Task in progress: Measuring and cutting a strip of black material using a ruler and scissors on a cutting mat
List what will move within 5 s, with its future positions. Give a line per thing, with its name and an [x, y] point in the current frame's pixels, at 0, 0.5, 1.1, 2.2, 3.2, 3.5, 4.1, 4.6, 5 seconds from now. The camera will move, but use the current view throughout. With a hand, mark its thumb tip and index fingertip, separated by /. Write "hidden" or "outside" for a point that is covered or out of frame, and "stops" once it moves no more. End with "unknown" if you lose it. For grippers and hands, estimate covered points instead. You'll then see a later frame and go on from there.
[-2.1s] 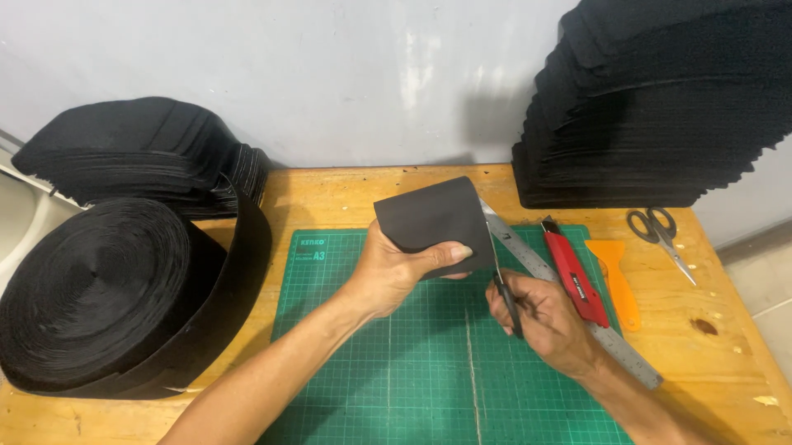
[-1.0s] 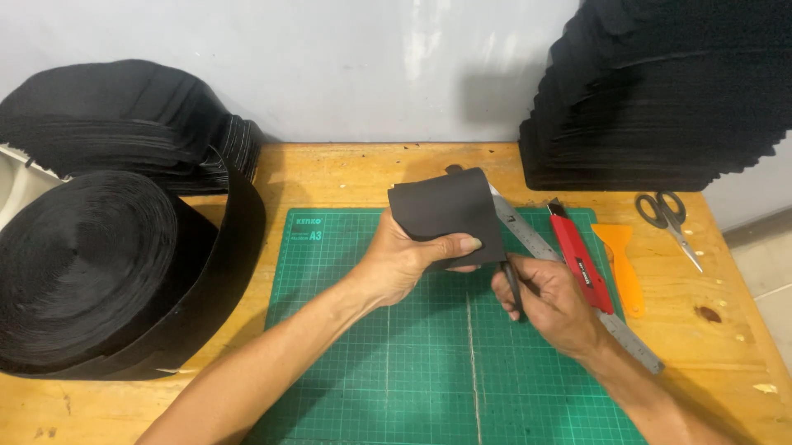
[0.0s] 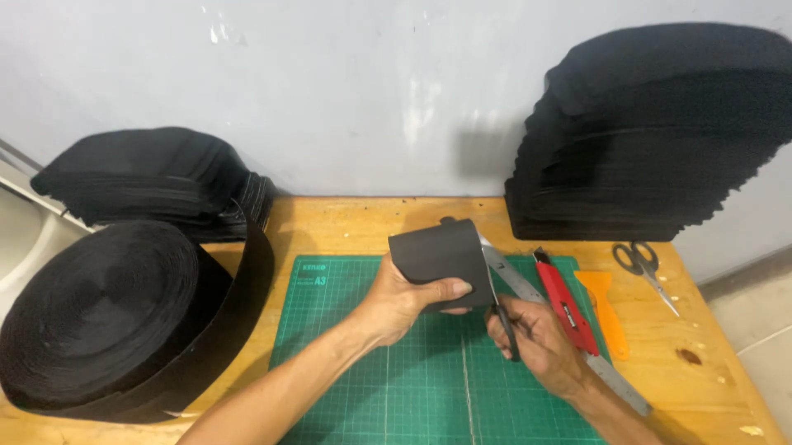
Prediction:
black fabric strip: [441, 258] [446, 264] [445, 267] [424, 241] [423, 241] [424, 240] [442, 259] [436, 255] [428, 252]
black-handled scissors: [500, 308] [499, 303] [500, 304] [494, 305] [490, 308] [496, 305] [514, 290] stops
left hand: [466, 287]/[461, 254] [470, 294]/[466, 261] [470, 297]/[466, 263] [453, 270]/[448, 239] [452, 267]/[447, 239] [452, 271]/[448, 241] [469, 291]/[460, 260] [453, 268]/[443, 250] [443, 254]/[432, 236]
right hand: [494, 326]/[503, 343] [495, 318]/[496, 341] [498, 320]/[499, 342] [498, 332]/[507, 350] [492, 329]/[496, 354] [498, 330]/[509, 349] [499, 312]/[495, 328] stops

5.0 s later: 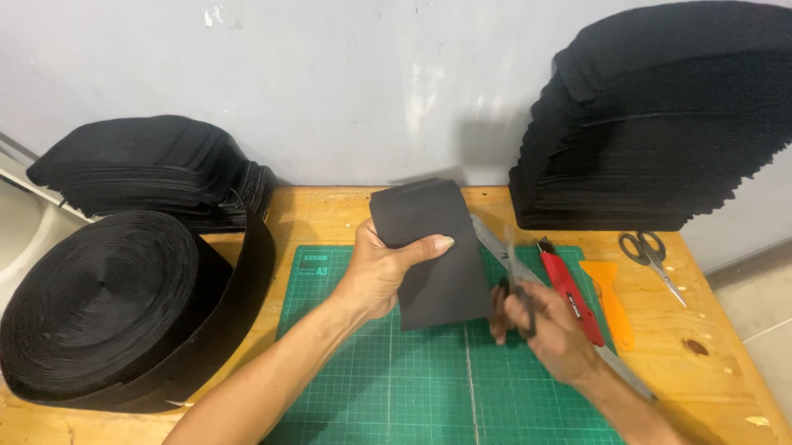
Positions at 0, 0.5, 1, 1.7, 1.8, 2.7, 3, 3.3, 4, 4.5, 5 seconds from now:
black-handled scissors: [514, 281] [501, 303] [502, 295] stops
left hand: [447, 243]/[436, 225] [454, 247]/[445, 237] [449, 241]/[438, 233] [447, 240]/[438, 225] [445, 237]/[436, 221] [458, 254]/[449, 237] [457, 254]/[449, 236] [461, 260]/[453, 242] [455, 251]/[447, 230] [453, 250]/[444, 230] [459, 258]/[452, 239]
right hand: [508, 305]/[497, 315] [495, 323]/[500, 336] [499, 316]/[488, 329] [502, 322]/[502, 337] [503, 314]/[501, 334] [497, 310]/[504, 334] [500, 312]/[506, 335] [500, 313]/[509, 333] [500, 319]/[503, 331] [504, 319]/[518, 334] [497, 304]/[508, 333]

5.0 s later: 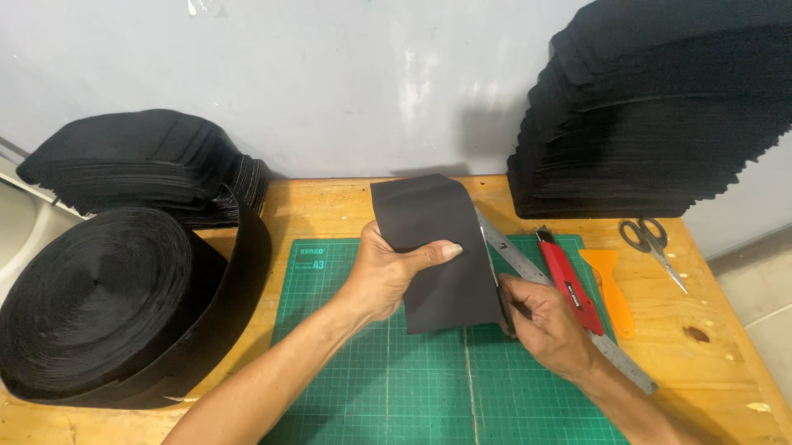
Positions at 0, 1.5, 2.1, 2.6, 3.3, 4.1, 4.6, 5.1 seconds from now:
black fabric strip: [437, 240] [449, 253] [447, 251] [427, 241] [426, 238] [431, 244] [429, 244] [438, 257]
black-handled scissors: [499, 286] [504, 282] [513, 274] [502, 282] [502, 287] stops
left hand: [454, 250]/[447, 231] [468, 269]/[461, 245] [466, 265]/[459, 246] [442, 239]/[431, 221] [443, 235]/[431, 221] [447, 239]/[434, 224] [448, 239]/[435, 226] [458, 254]/[449, 234]
right hand: [494, 296]/[506, 325] [499, 293]/[491, 315] [494, 299]/[487, 287] [495, 314]/[483, 300] [497, 311]/[482, 313] [492, 305]/[462, 300] [495, 307]/[494, 323] [493, 299]/[465, 295]

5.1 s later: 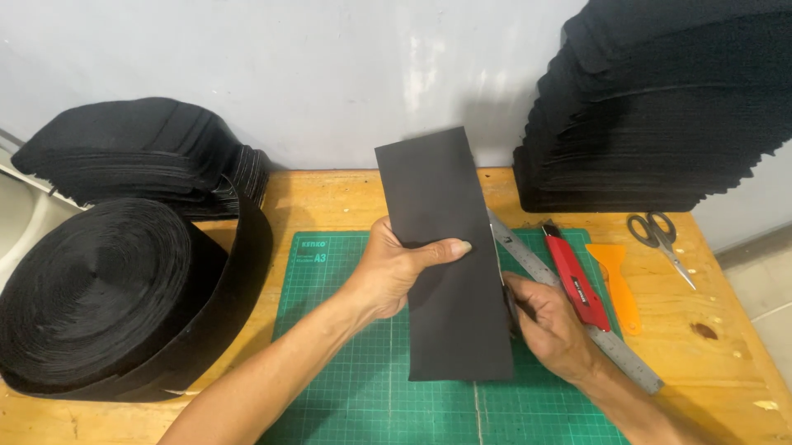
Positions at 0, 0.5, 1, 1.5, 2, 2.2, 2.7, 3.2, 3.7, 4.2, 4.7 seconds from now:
black fabric strip: [443, 252] [444, 249] [448, 252] [436, 238] [439, 244] [442, 247] [426, 231] [431, 234] [445, 251] [454, 259] [442, 253]
black-handled scissors: [505, 287] [506, 286] [511, 278] [509, 278] [502, 290] [501, 287] [502, 293] [499, 287] [504, 284] [514, 276] [518, 269]
left hand: [464, 249]/[455, 229] [463, 247]/[453, 226] [465, 248]/[456, 228] [450, 233]/[442, 215] [455, 239]/[446, 223] [458, 241]/[448, 223] [443, 224]/[432, 209] [448, 230]/[436, 214] [462, 247]/[452, 228] [472, 256]/[459, 236] [451, 235]/[439, 213]
right hand: [499, 296]/[469, 291] [499, 299]/[500, 319] [504, 298]/[500, 312] [502, 298]/[505, 321] [496, 301]/[492, 322] [496, 298]/[476, 307] [498, 305]/[462, 295] [495, 302]/[483, 322] [499, 291]/[495, 319] [491, 303]/[480, 278] [518, 289]/[518, 305]

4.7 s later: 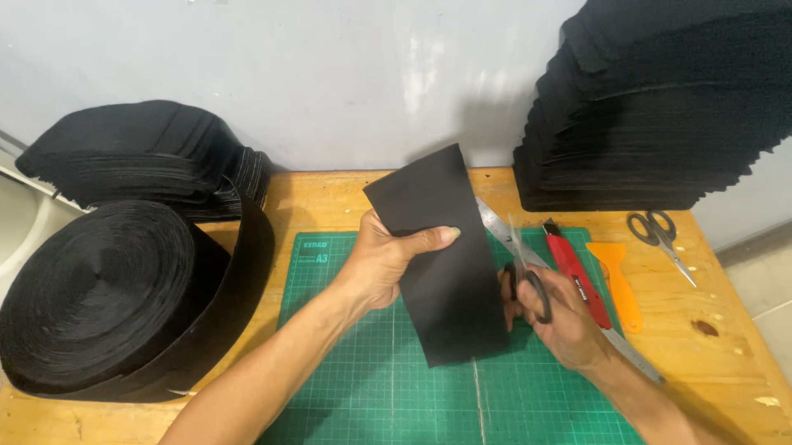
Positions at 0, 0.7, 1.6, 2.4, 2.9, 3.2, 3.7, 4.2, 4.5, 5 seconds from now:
black fabric strip: [444, 253] [450, 273] [453, 277] [457, 282] [460, 277] [462, 287] [466, 281] [459, 301] [449, 280] [455, 296]
black-handled scissors: [520, 268] [507, 290] [508, 289] [509, 288] [508, 283] [509, 286] [512, 284] [508, 293] [520, 274] [504, 290]
left hand: [453, 235]/[441, 213] [455, 232]/[441, 211] [455, 236]/[444, 221] [462, 245]/[451, 223] [464, 250]/[453, 229] [466, 248]/[460, 232] [470, 251]/[462, 236] [460, 238]/[446, 221] [453, 235]/[443, 217] [457, 234]/[447, 227]
right hand: [520, 289]/[520, 305] [500, 301]/[467, 296] [498, 302]/[486, 317] [499, 298]/[467, 293] [499, 291]/[474, 298] [503, 298]/[476, 301] [501, 296]/[476, 291] [488, 322]/[477, 295] [511, 293]/[506, 308] [497, 299]/[503, 322]

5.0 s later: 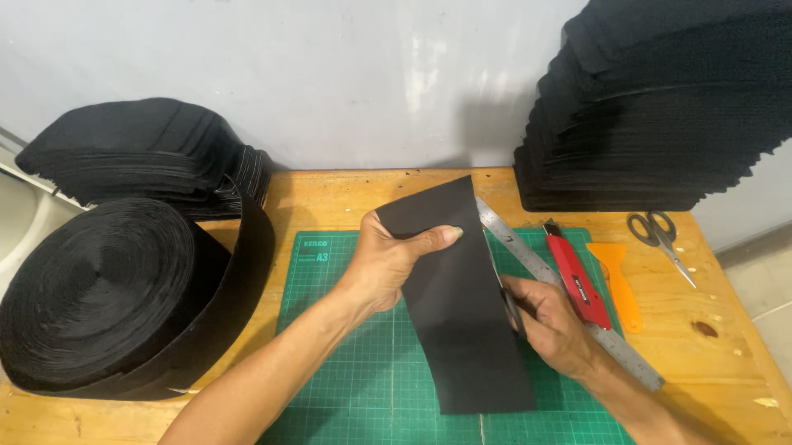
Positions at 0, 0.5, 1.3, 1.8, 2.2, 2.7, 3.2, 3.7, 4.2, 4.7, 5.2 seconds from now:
black fabric strip: [455, 295] [458, 297] [464, 303] [465, 310] [467, 310] [464, 322] [462, 318] [468, 327] [471, 331] stops
left hand: [457, 233]/[447, 226] [463, 242]/[453, 224] [472, 252]/[457, 237] [475, 256]/[462, 237] [476, 256]/[461, 240] [460, 239]/[449, 217] [461, 240]/[450, 218] [469, 245]/[457, 231] [464, 236]/[458, 233] [468, 238]/[460, 237] [471, 242]/[459, 240]
right hand: [497, 298]/[503, 321] [494, 297]/[486, 315] [499, 290]/[493, 313] [501, 295]/[505, 317] [502, 292]/[478, 288] [489, 321]/[480, 301] [506, 300]/[509, 318] [494, 296]/[472, 303] [499, 296]/[517, 322] [496, 292]/[488, 316] [498, 289]/[502, 317]

